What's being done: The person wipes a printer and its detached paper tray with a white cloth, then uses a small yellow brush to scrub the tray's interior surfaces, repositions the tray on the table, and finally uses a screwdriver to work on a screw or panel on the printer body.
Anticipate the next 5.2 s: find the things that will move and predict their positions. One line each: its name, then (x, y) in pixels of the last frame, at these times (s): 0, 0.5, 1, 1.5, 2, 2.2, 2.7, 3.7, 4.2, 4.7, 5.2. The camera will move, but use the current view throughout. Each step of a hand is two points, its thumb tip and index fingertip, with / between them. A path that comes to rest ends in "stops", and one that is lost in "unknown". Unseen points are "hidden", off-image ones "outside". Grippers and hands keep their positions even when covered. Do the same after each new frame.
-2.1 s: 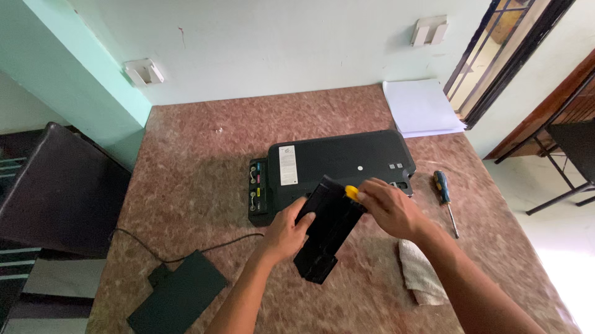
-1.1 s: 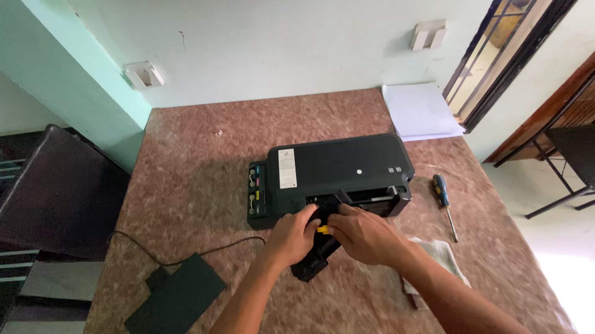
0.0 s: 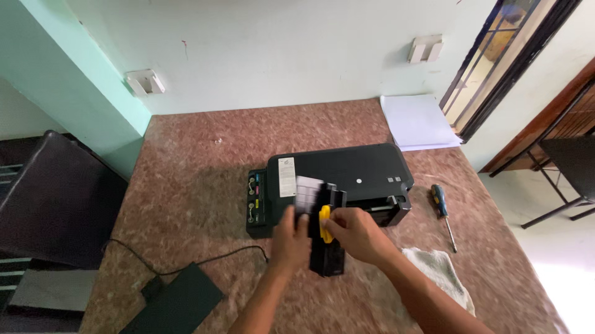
black plastic paper tray: (322, 227) (320, 228) (331, 231) (332, 233) (332, 236) (341, 245) (347, 266) (311, 236) (315, 237) (321, 243) (320, 260)
small yellow brush: (325, 224) (421, 197) (433, 217) (432, 218) (435, 228) stops
white cloth: (441, 276) (441, 276) (441, 276) (441, 276) (422, 275) (407, 258) (401, 272) (357, 294) (370, 261) (372, 262) (365, 279)
left hand: (305, 214)/(302, 213) (304, 217)/(303, 219) (312, 223)/(302, 216) (313, 224)/(316, 227) (312, 227)/(318, 230) (323, 234)/(327, 233) (335, 246)/(339, 241) (249, 225)/(271, 216) (265, 206)/(297, 210) (263, 204)/(298, 207) (278, 209)/(313, 218)
right hand: (326, 221)/(333, 231) (414, 208)/(428, 202) (427, 230)/(441, 213) (426, 226)/(447, 216) (417, 260)/(423, 250) (404, 236)/(398, 237) (367, 208)/(357, 218) (348, 236)/(348, 253) (332, 235)/(342, 211) (355, 216)/(363, 215) (327, 245)/(334, 215)

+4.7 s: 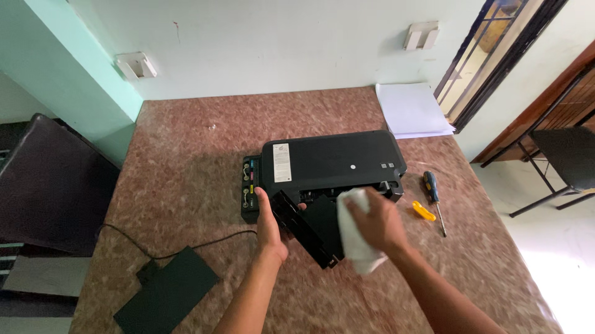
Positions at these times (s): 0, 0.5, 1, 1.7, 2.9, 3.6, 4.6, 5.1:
black plastic paper tray: (313, 227) (312, 243) (314, 240) (315, 239) (307, 205) (322, 250) (315, 199) (325, 190)
white cloth: (359, 232) (351, 253) (354, 244) (356, 237) (360, 214) (352, 235) (366, 212) (344, 210)
left hand: (255, 189)/(291, 193) (270, 193)/(305, 203) (271, 188)/(307, 201) (267, 190)/(299, 198) (246, 195)/(269, 187) (274, 194)/(305, 200) (270, 193)/(291, 198) (290, 202)/(311, 209)
right hand: (346, 200)/(355, 199) (319, 229)/(327, 199) (329, 226)/(335, 197) (339, 209)/(345, 191) (367, 182)/(360, 202) (336, 193)/(323, 209) (363, 184)/(365, 189) (366, 192)/(364, 185)

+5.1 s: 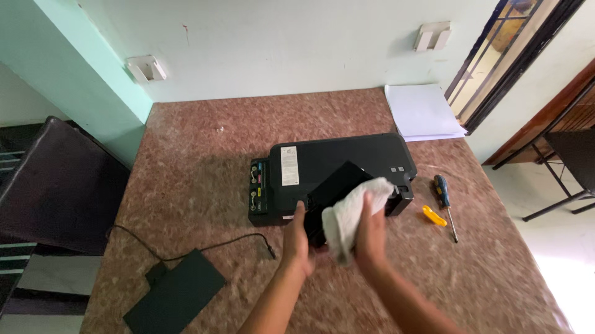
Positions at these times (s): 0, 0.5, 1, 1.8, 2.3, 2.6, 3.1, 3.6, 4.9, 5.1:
black plastic paper tray: (333, 195) (329, 195) (328, 199) (329, 186) (325, 184) (320, 206) (306, 193) (310, 204) (325, 204) (325, 204)
white cloth: (351, 215) (340, 221) (346, 223) (339, 225) (350, 232) (357, 236) (349, 225) (355, 227) (385, 195) (418, 196)
left hand: (298, 206)/(318, 213) (291, 202)/(313, 205) (292, 201)/(313, 207) (293, 198)/(310, 198) (293, 185)/(305, 193) (307, 191)/(309, 192) (285, 192)/(284, 187) (295, 209)/(299, 206) (300, 209)/(300, 199) (294, 211)/(291, 200)
right hand: (374, 197)/(372, 190) (354, 204)/(360, 190) (345, 207)/(363, 192) (353, 201)/(330, 207) (348, 211)/(340, 215) (354, 212)/(343, 210) (364, 194)/(340, 197) (371, 194)/(350, 197) (388, 192)/(388, 186) (419, 187)/(413, 185)

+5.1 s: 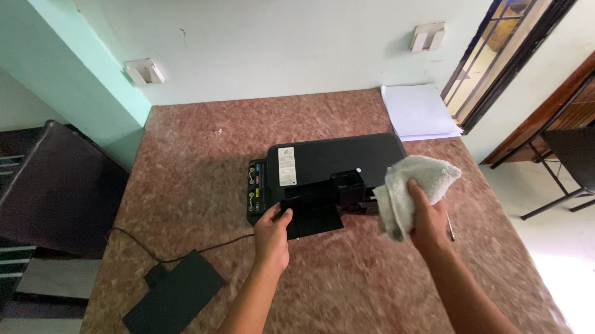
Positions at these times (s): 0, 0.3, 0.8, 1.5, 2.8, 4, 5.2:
black plastic paper tray: (321, 202) (330, 205) (329, 206) (324, 206) (316, 206) (322, 205) (269, 230)
white cloth: (411, 193) (386, 213) (381, 208) (337, 234) (395, 248) (443, 256) (440, 242)
left hand: (290, 210)/(287, 199) (299, 210)/(292, 201) (299, 214)/(297, 203) (299, 210)/(293, 196) (289, 210)/(280, 198) (293, 209)/(287, 198) (243, 246)/(233, 240)
right hand: (412, 184)/(407, 182) (385, 204)/(386, 201) (373, 202)/(377, 196) (349, 256)/(337, 215) (383, 248)/(384, 227) (417, 255)/(428, 230) (307, 223)/(307, 199)

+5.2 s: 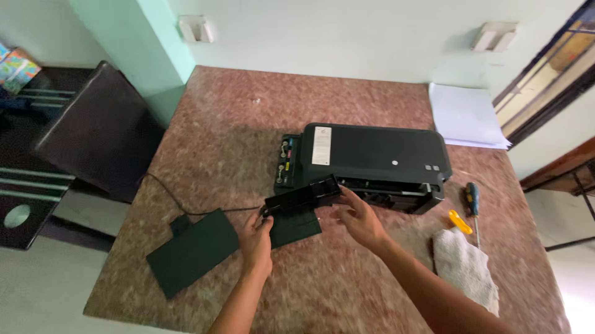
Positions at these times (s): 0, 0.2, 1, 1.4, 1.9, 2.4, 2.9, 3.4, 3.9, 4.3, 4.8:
black plastic paper tray: (297, 208) (280, 219) (252, 250) (246, 243) (238, 223) (229, 235) (219, 241) (219, 240) (221, 238) (219, 241) (241, 237)
flat dark cover panel with tab: (192, 251) (192, 251) (192, 251) (192, 251) (192, 251) (192, 251) (192, 251) (198, 226) (198, 235) (191, 238) (194, 234)
left hand: (271, 217)/(261, 210) (253, 229)/(247, 222) (233, 265)/(222, 264) (228, 260)/(222, 268) (225, 244)/(214, 242) (215, 255)/(204, 255) (184, 252)/(178, 258) (191, 220)/(170, 211) (187, 235)/(164, 233) (181, 242)/(157, 249) (189, 237)/(165, 247)
right hand: (338, 209)/(341, 185) (322, 220)/(322, 194) (285, 241)/(287, 217) (277, 236)/(278, 212) (267, 218)/(259, 195) (263, 231)/(260, 207) (257, 234)/(253, 213) (260, 230)/(251, 207) (257, 227)/(249, 205) (249, 229)/(252, 209) (253, 223)/(252, 201)

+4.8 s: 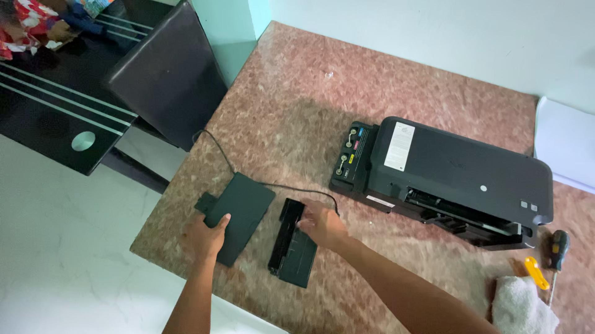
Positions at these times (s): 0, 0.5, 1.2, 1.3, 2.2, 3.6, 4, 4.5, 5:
black plastic paper tray: (292, 244) (289, 245) (301, 259) stops
blue-handled screwdriver: (557, 263) (557, 263) (557, 263) (557, 263) (557, 263) outside outside (498, 205) (480, 212)
flat dark cover panel with tab: (236, 216) (241, 220) (252, 220) (253, 244) stops
left hand: (231, 217)/(204, 219) (235, 221)/(212, 227) (238, 213)/(200, 205) (255, 208)/(218, 195) (384, 240)/(361, 201) (380, 234)/(365, 199) (394, 229)/(386, 195) (448, 240)/(437, 229) (459, 257)/(453, 253)
right hand: (302, 225)/(306, 199) (298, 238)/(310, 204) (325, 239)/(331, 209) (341, 239)/(348, 210) (509, 288)/(524, 273) outside outside/(585, 248) (486, 227)/(480, 222) (481, 226)/(474, 223)

